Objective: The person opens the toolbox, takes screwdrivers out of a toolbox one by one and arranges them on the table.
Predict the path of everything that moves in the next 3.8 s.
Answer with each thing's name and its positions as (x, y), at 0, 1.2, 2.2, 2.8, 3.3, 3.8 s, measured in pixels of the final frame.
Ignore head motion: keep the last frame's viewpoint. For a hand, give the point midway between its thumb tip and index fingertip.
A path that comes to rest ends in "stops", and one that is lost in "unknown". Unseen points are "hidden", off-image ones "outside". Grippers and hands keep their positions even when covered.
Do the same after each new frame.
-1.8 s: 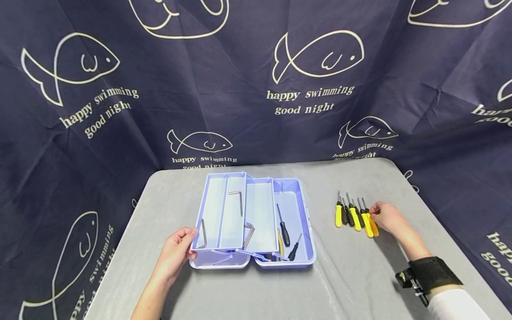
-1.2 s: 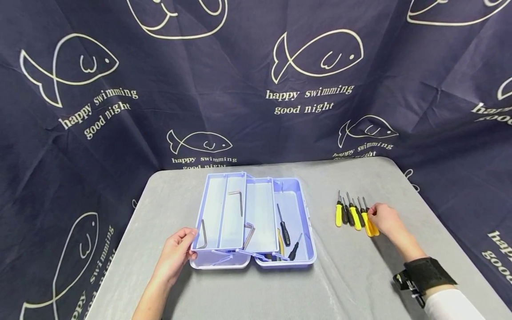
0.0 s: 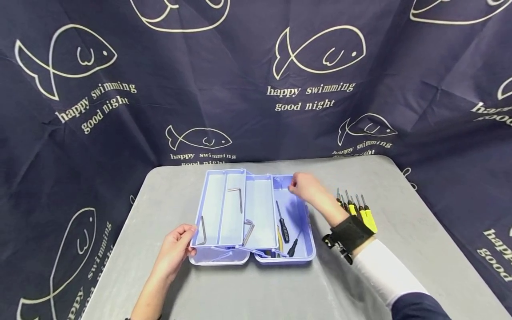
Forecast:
long black screwdriver: (282, 225) (283, 229) (291, 216) (317, 204) (359, 210) (377, 219)
right hand: (289, 190) (282, 228) (288, 214) (319, 208) (360, 213) (379, 221)

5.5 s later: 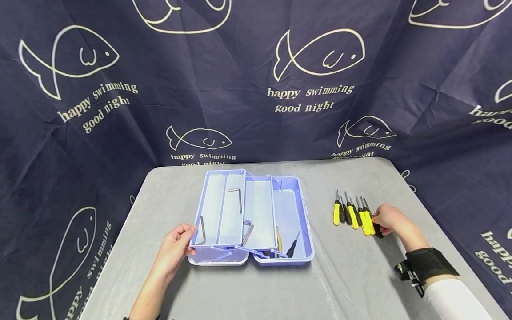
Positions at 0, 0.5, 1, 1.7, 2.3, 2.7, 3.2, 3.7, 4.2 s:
short black screwdriver: (293, 247) (293, 247) (293, 247) (293, 247) (293, 247) (290, 247) (293, 244) (293, 235) (291, 219)

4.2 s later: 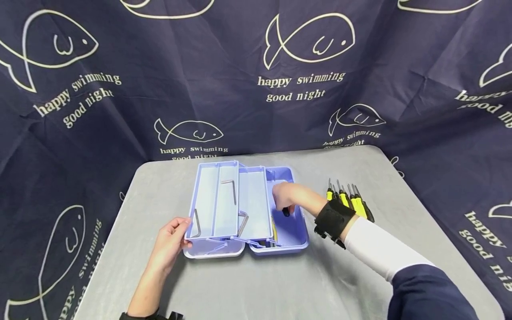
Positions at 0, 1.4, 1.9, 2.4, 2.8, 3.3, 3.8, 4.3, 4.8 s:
short black screwdriver: (285, 210) (375, 203) (373, 211) stops
right hand: (281, 210) (373, 201) (374, 209) unknown

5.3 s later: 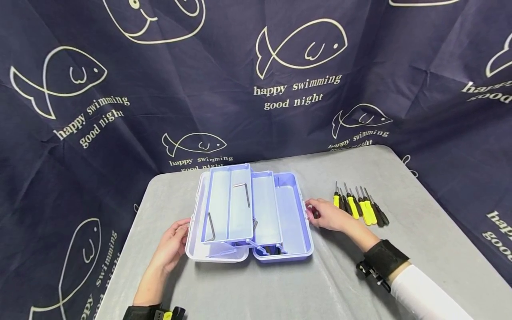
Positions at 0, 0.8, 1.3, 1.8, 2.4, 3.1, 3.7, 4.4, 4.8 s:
white and lavender toolbox with pink handle: (251, 215) (251, 214) (251, 213) (253, 212) (259, 210) (266, 210) (269, 209) (275, 211) (278, 213)
left hand: (187, 226) (197, 228) unknown
right hand: (306, 214) (307, 214) (307, 215) (308, 215) (308, 215) (310, 214) (312, 213) (314, 210) (314, 204)

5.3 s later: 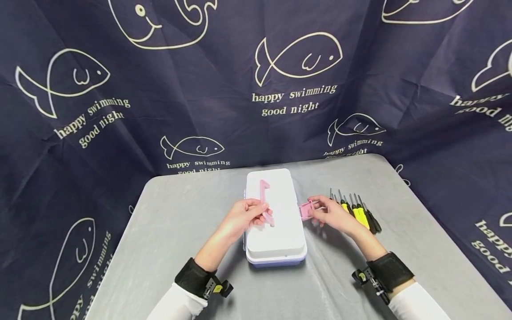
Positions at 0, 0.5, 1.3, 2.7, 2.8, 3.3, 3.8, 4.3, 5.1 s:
left hand: (266, 209) (266, 210) (267, 211) (283, 222) (284, 222) (283, 224) (249, 220) (243, 258) (234, 252)
right hand: (307, 207) (299, 206) (297, 210) (296, 212) (296, 213) (296, 212) (295, 188) (285, 176) (293, 185)

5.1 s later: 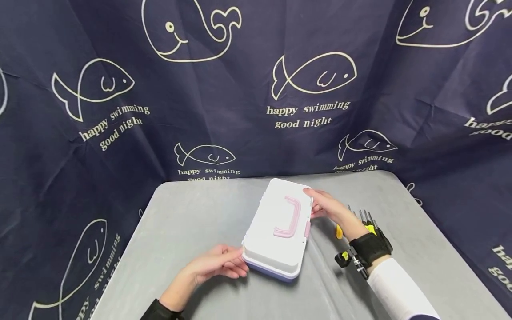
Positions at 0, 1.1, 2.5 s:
white and lavender toolbox with pink handle: (279, 229) (273, 222) (269, 196)
left hand: (243, 261) (227, 211) (226, 192)
right hand: (303, 196) (318, 228) (305, 190)

